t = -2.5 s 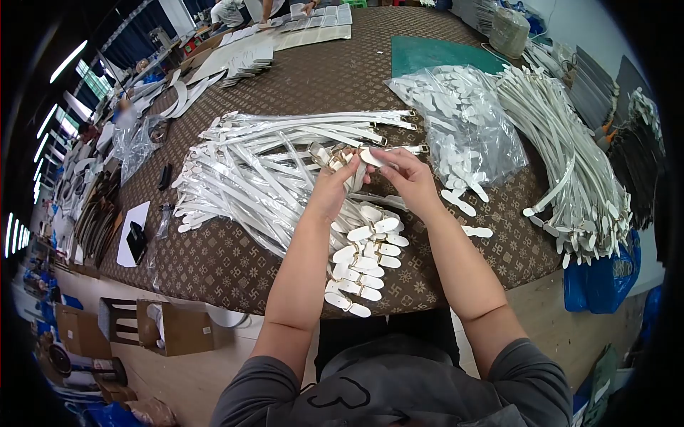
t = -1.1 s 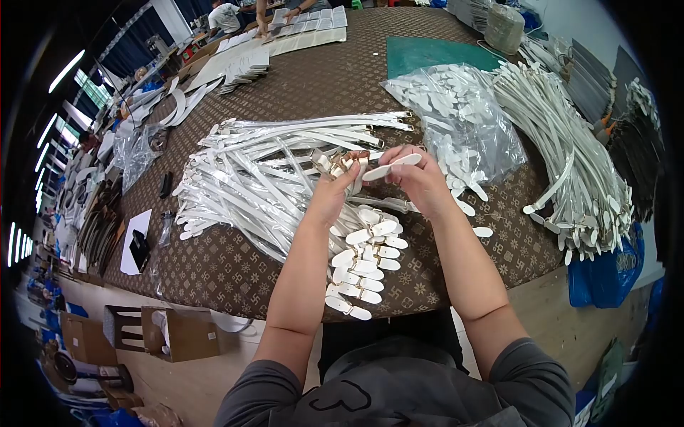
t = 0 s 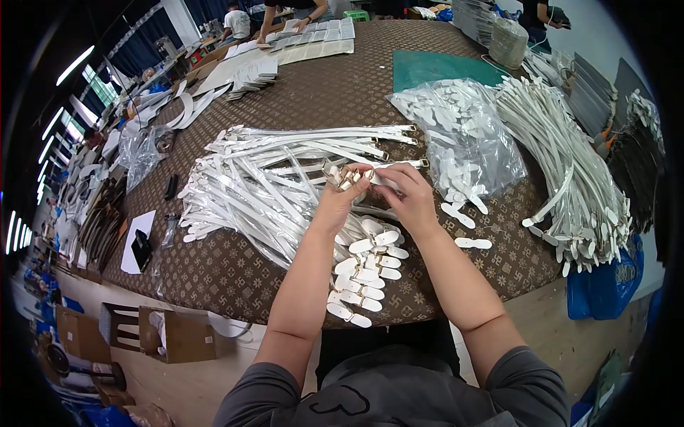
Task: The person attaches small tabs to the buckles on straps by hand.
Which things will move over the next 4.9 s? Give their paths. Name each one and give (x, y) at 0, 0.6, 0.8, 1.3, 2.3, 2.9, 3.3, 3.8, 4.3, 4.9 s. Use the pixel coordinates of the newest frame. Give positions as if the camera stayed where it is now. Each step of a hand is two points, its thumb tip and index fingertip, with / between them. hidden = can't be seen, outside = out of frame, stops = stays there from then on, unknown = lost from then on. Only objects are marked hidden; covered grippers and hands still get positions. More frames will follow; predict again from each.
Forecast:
small white tab: (381, 177) (376, 180) (372, 180) (372, 180) (402, 217) stops
small white tab: (472, 243) (472, 243) (472, 243) (472, 243) (472, 243) (472, 243) (472, 243) (459, 226) (404, 184) (388, 182)
left hand: (367, 179)/(367, 169) (367, 185)/(363, 174) (370, 187)/(369, 176) (375, 191)/(376, 175) (363, 178)/(365, 164) (360, 179)/(358, 154) (361, 175)/(360, 158) (361, 177)/(362, 173) (354, 169)/(361, 171) (362, 173)/(369, 174)
right hand: (380, 189)/(382, 173) (380, 189)/(379, 181) (379, 188)/(378, 182) (383, 183)/(383, 178) (493, 425)/(403, 426) (546, 415)/outside (484, 224)/(484, 211) (460, 230)/(464, 225) (403, 174)/(399, 169) (397, 184)/(392, 173)

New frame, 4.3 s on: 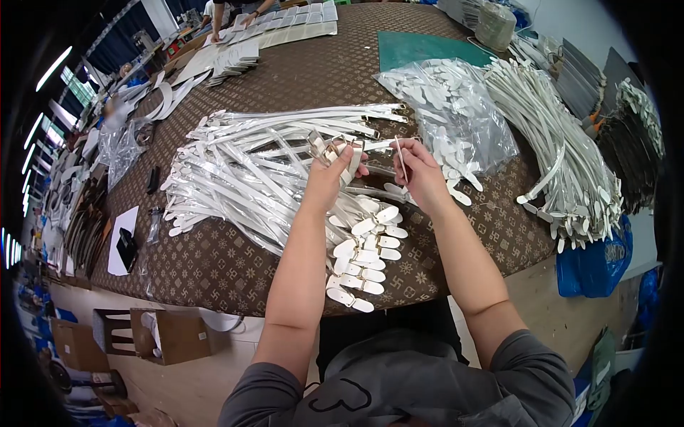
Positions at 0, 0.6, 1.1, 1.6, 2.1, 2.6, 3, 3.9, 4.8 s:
bunch of white straps with gold buckles: (336, 153) (341, 155) (349, 159) (346, 162) (342, 158) (338, 158) (331, 153) (316, 147) (365, 157)
small white tab: (402, 161) (384, 159) (391, 165) (378, 165) (376, 163) (381, 163) (404, 195) (389, 207) hidden
left hand: (349, 146)/(356, 149) (359, 150)/(364, 151) (370, 165)/(369, 150) (369, 170)/(368, 154) (367, 166)/(366, 151) (365, 160)/(365, 148) (342, 147)/(349, 137) (333, 143)/(333, 137) (376, 167)/(373, 156)
right hand: (400, 151)/(395, 146) (395, 161)/(389, 150) (388, 169)/(390, 158) (384, 174)/(384, 166) (385, 168)/(385, 160) (397, 163)/(395, 162) (445, 173)/(449, 172) (382, 207)/(384, 203) (458, 193)/(460, 180)

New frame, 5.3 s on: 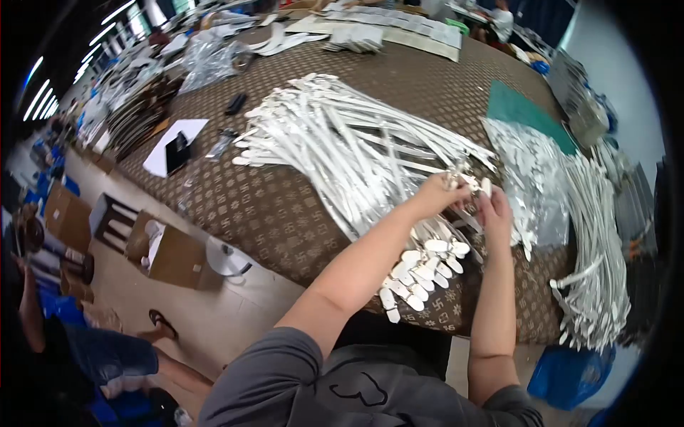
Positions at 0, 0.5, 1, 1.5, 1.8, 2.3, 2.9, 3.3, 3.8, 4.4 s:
bunch of white straps with gold buckles: (457, 181) (457, 191) (459, 189) (446, 173) (441, 170) (448, 176) (460, 184) stops
small white tab: (486, 190) (508, 204) (508, 208) (489, 204) (489, 199) (485, 196) (484, 194) (486, 192) (484, 193) (478, 192)
left hand: (468, 191)/(465, 190) (466, 207)/(463, 201) (472, 194)/(472, 191) (461, 171)/(459, 173) (454, 167)/(455, 167) (463, 179)/(463, 171) (470, 196)/(467, 184) (472, 197)/(469, 186) (474, 204)/(469, 194) (472, 206)/(465, 204)
right hand: (482, 193)/(483, 187) (486, 197)/(484, 197) (483, 199)/(480, 199) (485, 202)/(479, 189) (485, 203)/(481, 189) (480, 204)/(481, 196) (476, 207)/(481, 196) (477, 206)/(480, 198) stops

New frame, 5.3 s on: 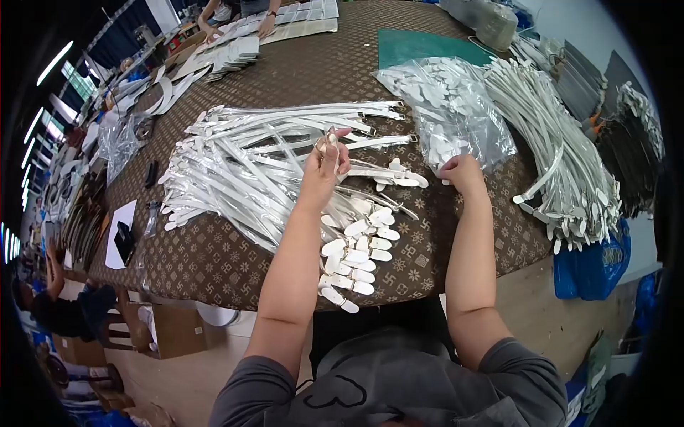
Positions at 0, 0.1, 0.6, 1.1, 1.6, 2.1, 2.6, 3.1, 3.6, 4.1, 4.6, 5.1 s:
bunch of white straps with gold buckles: (327, 146) (330, 150) (345, 153) (348, 155) (358, 166) (351, 165) (343, 157) stops
small white tab: hidden hidden (447, 173) (439, 167) (399, 160) (396, 162) (396, 164) (390, 162) (376, 164) (380, 165) (385, 159) (383, 159)
left hand: (337, 146)/(346, 131) (348, 150)/(347, 132) (360, 163)/(352, 145) (362, 164)/(354, 152) (372, 179)/(366, 170) (367, 163)/(361, 168) (354, 151)/(361, 145) (359, 154)/(367, 149) stops
right hand: (440, 173)/(445, 173) (444, 177)/(448, 174) (451, 173)/(450, 166) (438, 174)/(442, 171) (383, 164)/(384, 162) (379, 167)/(378, 165) (402, 152)/(383, 149) (394, 158)/(391, 147) (379, 173)/(379, 158) (382, 170)/(383, 156) (393, 158)/(388, 155) (392, 160)/(386, 157)

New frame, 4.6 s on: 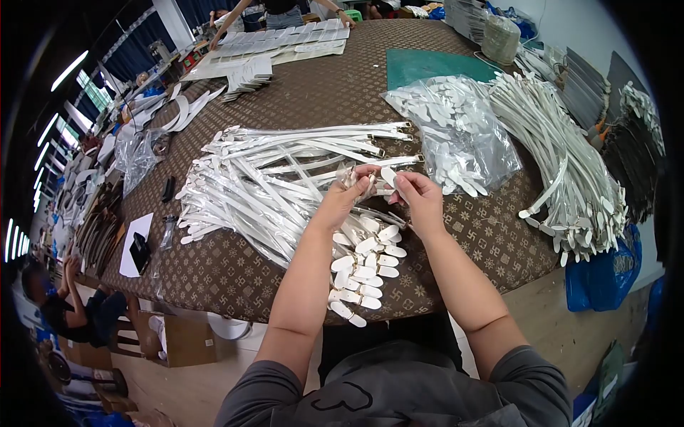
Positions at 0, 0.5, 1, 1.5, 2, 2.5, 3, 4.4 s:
bunch of white straps with gold buckles: (348, 178) (351, 179) (354, 181) (355, 183) (353, 180) (359, 188) (349, 177) (364, 174)
small white tab: (391, 179) (390, 179) (383, 184) (379, 187) (385, 184) (381, 188) (387, 185) (407, 182)
left hand: (368, 177)/(377, 170) (369, 178)/(377, 171) (374, 182)/(380, 173) (375, 187)/(381, 177) (374, 181)/(381, 172) (378, 194)/(383, 190) (370, 177)/(374, 168) (366, 177)/(368, 179)
right hand: (398, 179)/(394, 176) (397, 181)/(392, 178) (388, 189)/(388, 182) (387, 193)/(386, 186) (387, 188)/(389, 179) (384, 192)/(388, 187) (399, 187)/(394, 182) (464, 190)/(474, 177)

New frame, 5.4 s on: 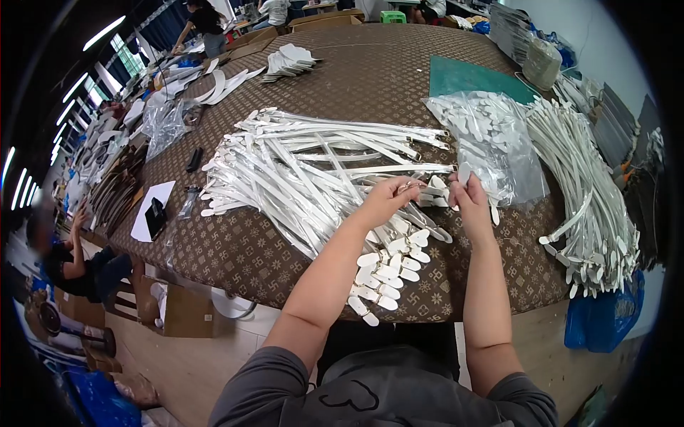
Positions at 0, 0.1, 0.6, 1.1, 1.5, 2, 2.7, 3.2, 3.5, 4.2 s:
bunch of white straps with gold buckles: (405, 188) (408, 189) (414, 192) (395, 178) (409, 193) (397, 182) stops
small white tab: (464, 176) (454, 184) (442, 192) (456, 188) (442, 194) (441, 184) (430, 190) stops
left hand: (417, 190)/(420, 186) (419, 194)/(421, 188) (418, 202)/(417, 195) (406, 183)/(409, 178) (420, 194)/(428, 186) (410, 179)/(418, 178) (406, 173)/(414, 179) (404, 171)/(413, 185) (405, 172)/(414, 184) (407, 176)/(414, 183)
right hand: (454, 184)/(449, 183) (441, 190)/(439, 188) (427, 196)/(429, 192) (438, 189)/(439, 185) (425, 195)/(426, 193) (438, 189)/(433, 183) (434, 190)/(425, 190) (436, 189)/(425, 189) (435, 189)/(427, 188) (434, 194)/(433, 184)

